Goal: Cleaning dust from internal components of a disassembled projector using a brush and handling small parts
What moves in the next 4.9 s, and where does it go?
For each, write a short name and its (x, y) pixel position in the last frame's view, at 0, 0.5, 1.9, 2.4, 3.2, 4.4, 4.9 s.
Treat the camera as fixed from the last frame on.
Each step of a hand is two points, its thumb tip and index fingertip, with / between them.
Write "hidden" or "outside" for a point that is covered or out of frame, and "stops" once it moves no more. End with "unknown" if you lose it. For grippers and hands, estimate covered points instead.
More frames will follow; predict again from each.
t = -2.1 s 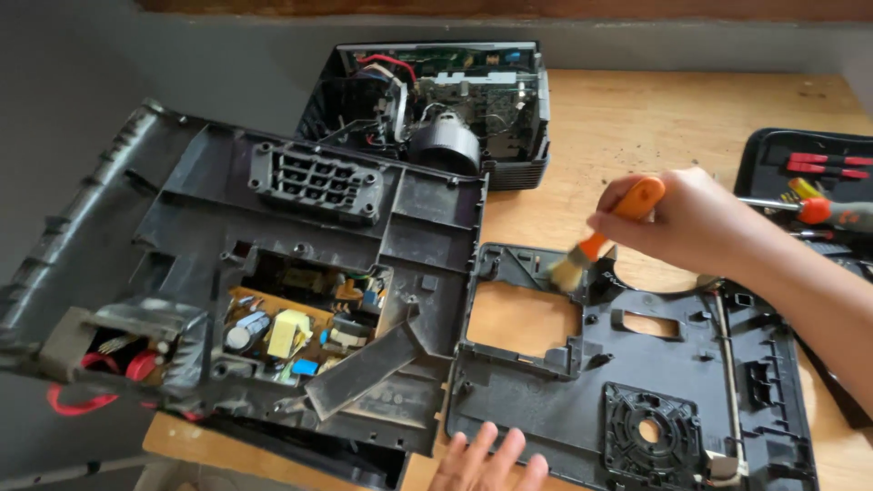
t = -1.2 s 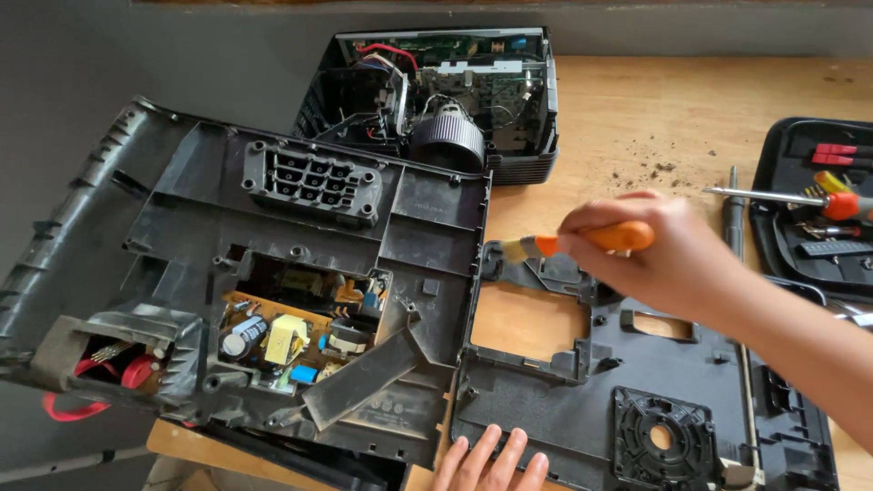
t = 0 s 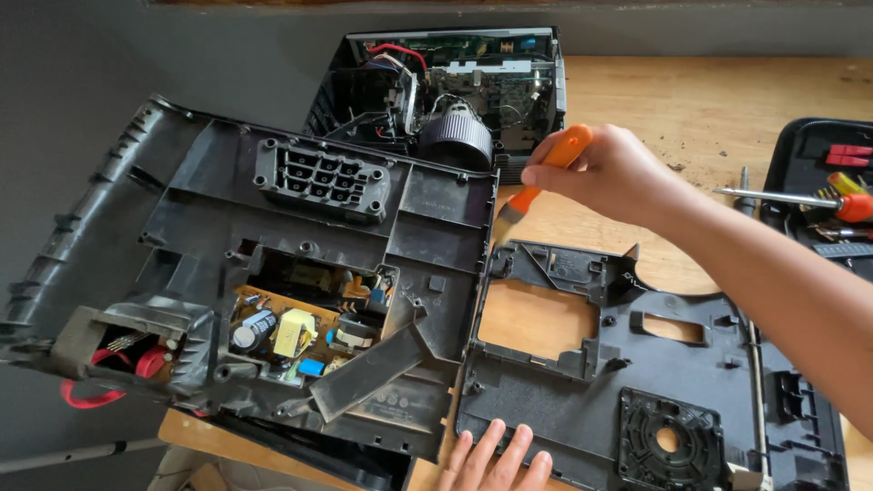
orange-handled paintbrush: (540, 183) (529, 206) (592, 222) (577, 296) (605, 336) (666, 291) (666, 324)
right hand: (528, 173)/(534, 182) (520, 206)/(525, 203) (574, 190)/(580, 221) (565, 302)/(556, 305) (586, 342)/(596, 348) (642, 300)/(648, 293) (661, 327)/(649, 326)

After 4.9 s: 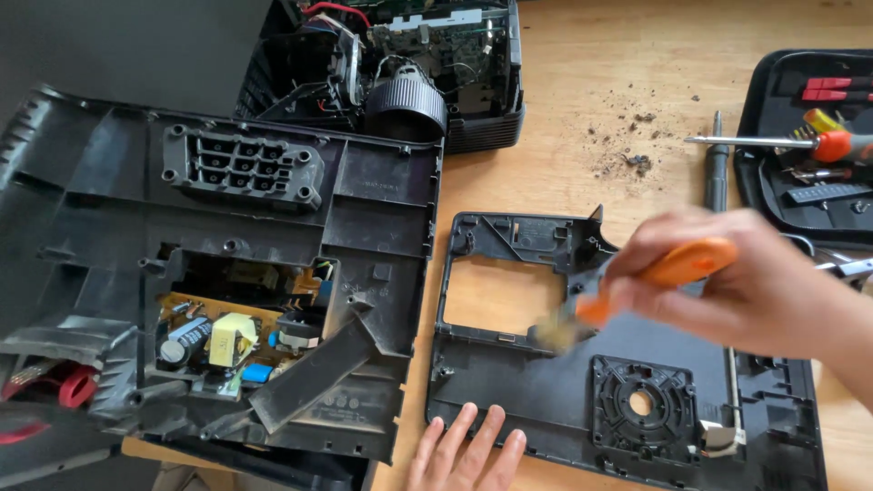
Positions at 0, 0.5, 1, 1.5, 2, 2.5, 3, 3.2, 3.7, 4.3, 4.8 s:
orange-handled paintbrush: (628, 293) (621, 326) (612, 288) (626, 248) (628, 308) (632, 352) (552, 352) (552, 333) (515, 387) (614, 321) (654, 239)
right hand: (622, 296)/(611, 296) (607, 333)/(601, 335) (606, 301)/(590, 285) (616, 266)/(607, 246) (611, 317)/(613, 310) (602, 358)/(611, 358) (534, 372)/(535, 367) (529, 359)/(522, 341) (504, 429)/(489, 398) (613, 348)/(598, 333) (632, 250)/(633, 241)

